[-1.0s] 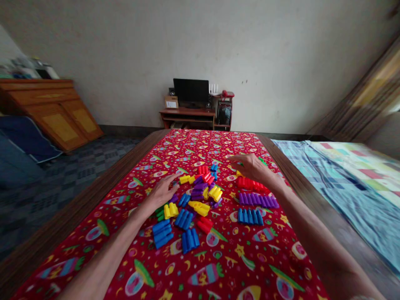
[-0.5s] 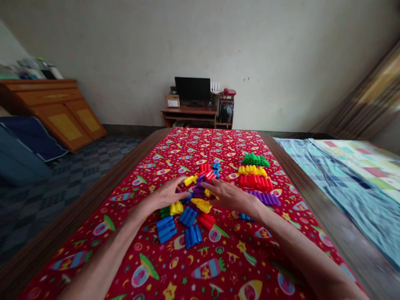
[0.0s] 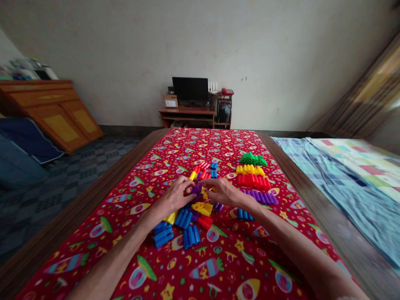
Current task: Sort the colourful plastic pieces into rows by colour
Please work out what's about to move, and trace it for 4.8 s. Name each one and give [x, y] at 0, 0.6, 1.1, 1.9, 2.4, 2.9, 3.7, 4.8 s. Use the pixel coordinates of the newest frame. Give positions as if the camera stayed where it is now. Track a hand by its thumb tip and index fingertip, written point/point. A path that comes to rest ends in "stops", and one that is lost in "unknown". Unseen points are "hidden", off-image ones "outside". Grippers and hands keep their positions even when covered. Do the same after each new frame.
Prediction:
purple plastic block: [197, 190] [201, 185] [210, 202] [254, 194] hidden hidden hidden hidden
purple plastic block: [218, 206] [218, 206] [218, 206] [218, 206] [220, 204] [234, 190] hidden [270, 197]
yellow plastic block: [206, 193] hidden hidden [219, 198] [207, 191] hidden hidden hidden
left hand: [194, 194]/[194, 188] [199, 188]/[200, 192] [219, 206]/[217, 195] [215, 205]/[224, 194] [209, 195]/[211, 188] [203, 196]/[205, 192] [210, 198]/[207, 190] [209, 200]/[213, 199]
right hand: [209, 194]/[197, 187] [206, 191]/[196, 180] [214, 211]/[212, 200] [251, 199]/[244, 191] [230, 205]/[226, 204] [232, 196]/[232, 191] [254, 185]/[255, 189] [274, 193]/[273, 202]

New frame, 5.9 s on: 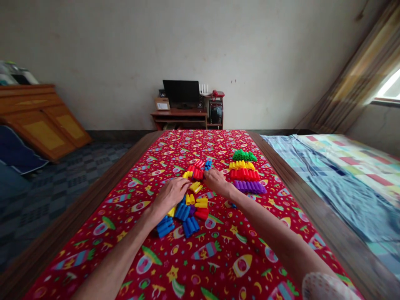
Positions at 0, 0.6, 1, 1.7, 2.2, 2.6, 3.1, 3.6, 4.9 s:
purple plastic block: hidden [208, 183] [236, 181] [265, 188] [268, 189] [268, 189] [268, 189] hidden hidden
purple plastic block: [195, 175] [195, 175] [195, 175] [195, 175] [195, 177] [194, 179] [194, 181] [231, 186] hidden
left hand: [187, 184]/[190, 184] [208, 187]/[206, 191] [213, 194]/[213, 197] [205, 187]/[205, 190] [185, 178]/[189, 178] [178, 178]/[183, 178] [194, 177]/[196, 175] [210, 193]/[212, 186] [176, 194]/[176, 195]
right hand: [206, 179]/[204, 180] [212, 190]/[205, 178] [238, 188]/[232, 177] [270, 192]/[263, 185] [212, 178]/[212, 181] unknown

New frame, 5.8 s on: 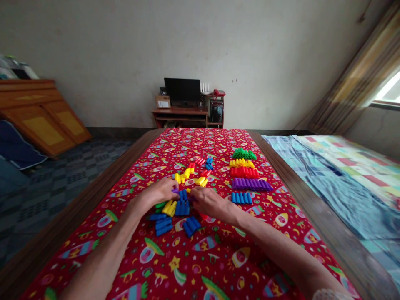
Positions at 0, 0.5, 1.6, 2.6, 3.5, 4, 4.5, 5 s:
purple plastic block: hidden [209, 177] [256, 182] hidden hidden hidden hidden hidden
purple plastic block: [176, 192] [194, 178] [202, 184] [251, 179] [242, 181] stops
purple plastic block: [156, 186] [156, 186] [156, 186] hidden [171, 178] [181, 185] [178, 188] [178, 188]
yellow plastic block: [170, 208] [180, 219] stops
left hand: [176, 195]/[175, 193] [197, 180]/[196, 172] [203, 185]/[202, 179] [182, 173]/[185, 168] [175, 180]/[176, 176] [190, 184]/[191, 183] [234, 177]/[237, 175] [236, 178]/[242, 178]
right hand: [195, 202]/[192, 200] [208, 178]/[210, 177] [257, 177]/[259, 186] [248, 184]/[245, 176] [248, 176]/[248, 180] [247, 179]/[246, 181] stops

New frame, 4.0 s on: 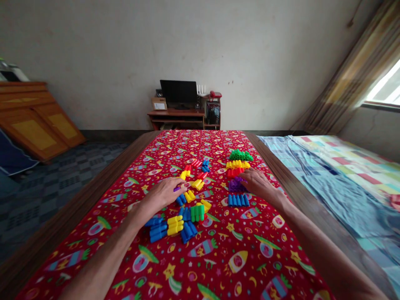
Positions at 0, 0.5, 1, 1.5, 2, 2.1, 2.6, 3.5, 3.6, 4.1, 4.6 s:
purple plastic block: [237, 182] [235, 183] [237, 181] [237, 180] [240, 176] [242, 173] [238, 183] hidden hidden hidden hidden
purple plastic block: [177, 188] [174, 192] [174, 192] [174, 192] [174, 192] [174, 192] [174, 192] [174, 192] [174, 191] [176, 184] [210, 201]
left hand: [186, 188]/[187, 186] [230, 179]/[234, 177] [232, 180]/[239, 180] [235, 181]/[239, 175] [238, 178]/[242, 172] [239, 177]/[243, 171] [235, 192]/[237, 184] [227, 176]/[229, 168] [211, 172]/[214, 165] [182, 185]/[181, 183] [207, 199]/[206, 195]
right hand: [244, 180]/[243, 183] [243, 180]/[243, 185] [245, 183]/[242, 184] [245, 180]/[238, 178] [243, 179]/[239, 176] [243, 176]/[238, 176] [242, 183]/[241, 186] [252, 179]/[254, 187] [241, 186]/[244, 193] [205, 208]/[208, 210] [211, 207]/[206, 193]

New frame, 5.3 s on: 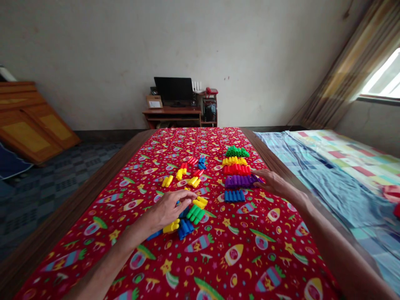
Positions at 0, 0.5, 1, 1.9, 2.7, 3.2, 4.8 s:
green plastic block: [196, 214] [192, 201] [186, 195] hidden hidden [188, 186] [184, 193]
yellow plastic block: [200, 203] [200, 203] [197, 190] [196, 194] [246, 157] [243, 159] [251, 159]
yellow plastic block: [194, 182] [194, 182] [194, 182] [194, 182] [194, 182] [194, 182] [178, 177]
left hand: [191, 202]/[196, 199] [191, 207]/[195, 194] [192, 195]/[195, 187] [194, 193]/[193, 197] [193, 194]/[194, 196] [192, 196]/[194, 197] [170, 187]/[173, 184]
right hand: [255, 182]/[249, 174] [212, 205]/[206, 201] [199, 201]/[200, 199] [202, 195]/[192, 189] [248, 159]/[244, 153] [243, 162]/[239, 155] [254, 162]/[252, 161]

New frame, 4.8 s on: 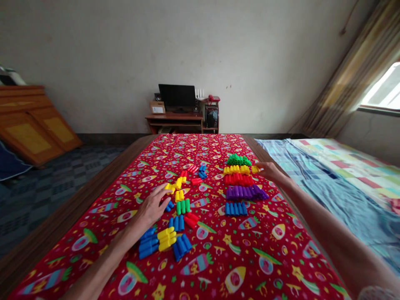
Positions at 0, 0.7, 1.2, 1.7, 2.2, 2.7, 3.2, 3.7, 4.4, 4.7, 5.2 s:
yellow plastic block: [177, 186] [170, 190] [178, 196] [192, 192] [238, 158] [248, 166] hidden hidden hidden hidden hidden
yellow plastic block: [169, 188] [164, 190] [177, 199] [186, 193] [234, 159] [244, 166] hidden hidden hidden hidden hidden
yellow plastic block: [181, 181] [181, 181] [181, 181] [181, 181] [181, 181] [181, 181] [181, 181] [183, 184] [186, 189] [209, 171] [194, 210]
yellow plastic block: [179, 196] [179, 196] [179, 196] [179, 196] [179, 196] [179, 196] [179, 196] [179, 196] [179, 195] [177, 197] [182, 204]
left hand: [169, 196]/[172, 194] [171, 193]/[169, 187] [179, 198]/[181, 199] [187, 195]/[188, 203] [186, 197]/[188, 197] [187, 201]/[189, 202] [174, 192]/[177, 192] [166, 193]/[167, 193] [179, 199]/[180, 199] [179, 201]/[179, 201] [192, 205]/[194, 207]
right hand: [258, 172]/[255, 171] [204, 177]/[204, 182] [182, 203]/[172, 198] [190, 203]/[187, 188] [239, 163]/[234, 150] [246, 170]/[239, 162] [229, 161]/[227, 163] [181, 187]/[178, 189] [185, 191]/[185, 192] [210, 169]/[209, 169] [191, 218]/[189, 212]

